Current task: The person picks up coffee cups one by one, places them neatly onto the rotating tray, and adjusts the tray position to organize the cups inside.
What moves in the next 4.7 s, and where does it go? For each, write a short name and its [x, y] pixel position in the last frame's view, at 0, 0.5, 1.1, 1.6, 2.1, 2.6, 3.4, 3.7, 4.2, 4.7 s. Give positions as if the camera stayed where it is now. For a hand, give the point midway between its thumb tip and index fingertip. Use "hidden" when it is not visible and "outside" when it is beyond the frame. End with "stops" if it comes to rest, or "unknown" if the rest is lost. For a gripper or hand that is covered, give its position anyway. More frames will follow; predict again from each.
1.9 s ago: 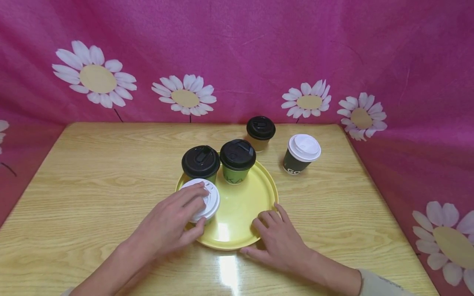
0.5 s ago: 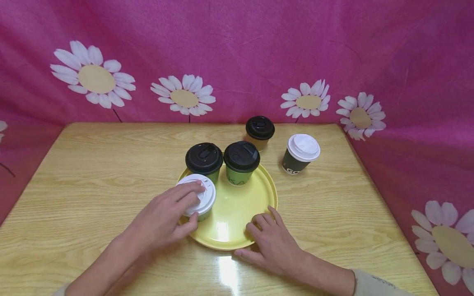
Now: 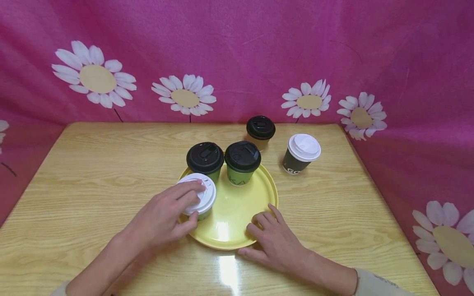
left hand: [199, 207] [199, 207] [200, 206] [220, 226] [231, 241] [230, 243] [229, 242] stops
right hand: [249, 240] [250, 239] [249, 239] [248, 239] [248, 239] [248, 239] [248, 239] [248, 239] [248, 239] [252, 221]

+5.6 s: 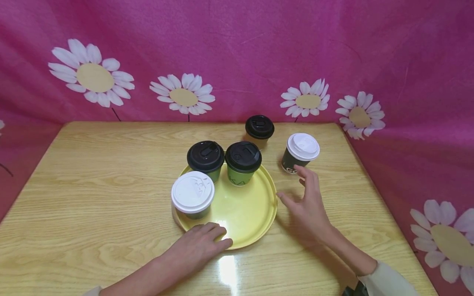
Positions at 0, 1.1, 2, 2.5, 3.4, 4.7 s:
dark cup with white lid: [301, 153] [301, 153] [300, 152] [300, 152] [299, 160] [276, 187]
right hand: [287, 179] [308, 166] [301, 154] [299, 152] [298, 161] [277, 187]

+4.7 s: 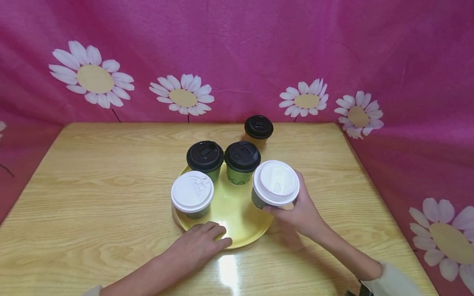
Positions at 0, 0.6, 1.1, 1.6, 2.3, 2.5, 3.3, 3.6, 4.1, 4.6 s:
dark cup with white lid: [275, 186] [257, 199] [249, 203] [244, 205] [239, 206] [239, 206] [236, 209] [234, 210] [234, 212] [233, 214]
left hand: [225, 239] [225, 239] [226, 239] [226, 239] [229, 241] [231, 240] [225, 234] [226, 227] [232, 223] [236, 224]
right hand: [276, 186] [259, 199] [252, 203] [246, 204] [242, 206] [242, 206] [238, 207] [237, 209] [235, 210] [235, 213]

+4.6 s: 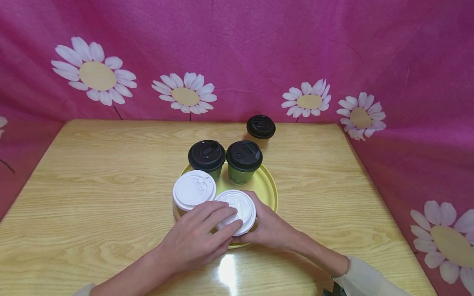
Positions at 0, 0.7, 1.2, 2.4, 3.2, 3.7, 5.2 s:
right hand: [237, 213] [237, 213] [237, 214] [251, 206] [259, 203] [264, 211] [263, 221]

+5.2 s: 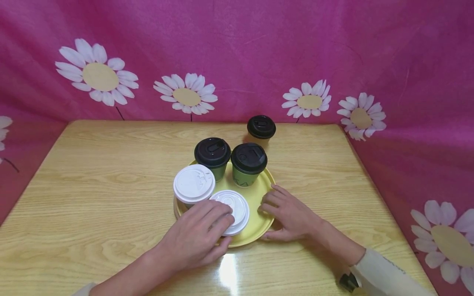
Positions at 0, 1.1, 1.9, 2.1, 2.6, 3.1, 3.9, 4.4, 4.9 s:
round yellow tray: [225, 187] [230, 186] [232, 188] [233, 189] [236, 192] [237, 196] [237, 200] stops
green cup with white lid: [195, 186] [195, 182] [194, 179] [195, 179] [195, 177] [196, 176] [196, 173] stops
dark cup with white lid: [230, 214] [225, 211] [222, 211] [222, 210] [219, 210] [218, 209] [214, 208] stops
green cup with glossy black lid: [213, 158] [217, 157] [219, 156] [220, 156] [221, 155] [224, 155] stops
green cup with matte black lid: [248, 164] [251, 166] [253, 168] [254, 168] [254, 169] [256, 170] stops
left hand: [232, 223] [227, 223] [225, 223] [225, 223] [223, 222] [222, 221] [222, 217] stops
right hand: [263, 221] [261, 226] [258, 229] [258, 230] [256, 231] [255, 233] [251, 235] [250, 237] [249, 239]

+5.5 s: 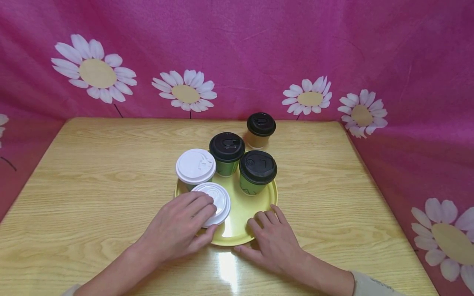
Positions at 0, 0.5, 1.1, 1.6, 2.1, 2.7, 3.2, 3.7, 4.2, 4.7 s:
left hand: [218, 215] [218, 214] [217, 214] [216, 214] [217, 214] [223, 215] [237, 233] [245, 253] [240, 248] [236, 245]

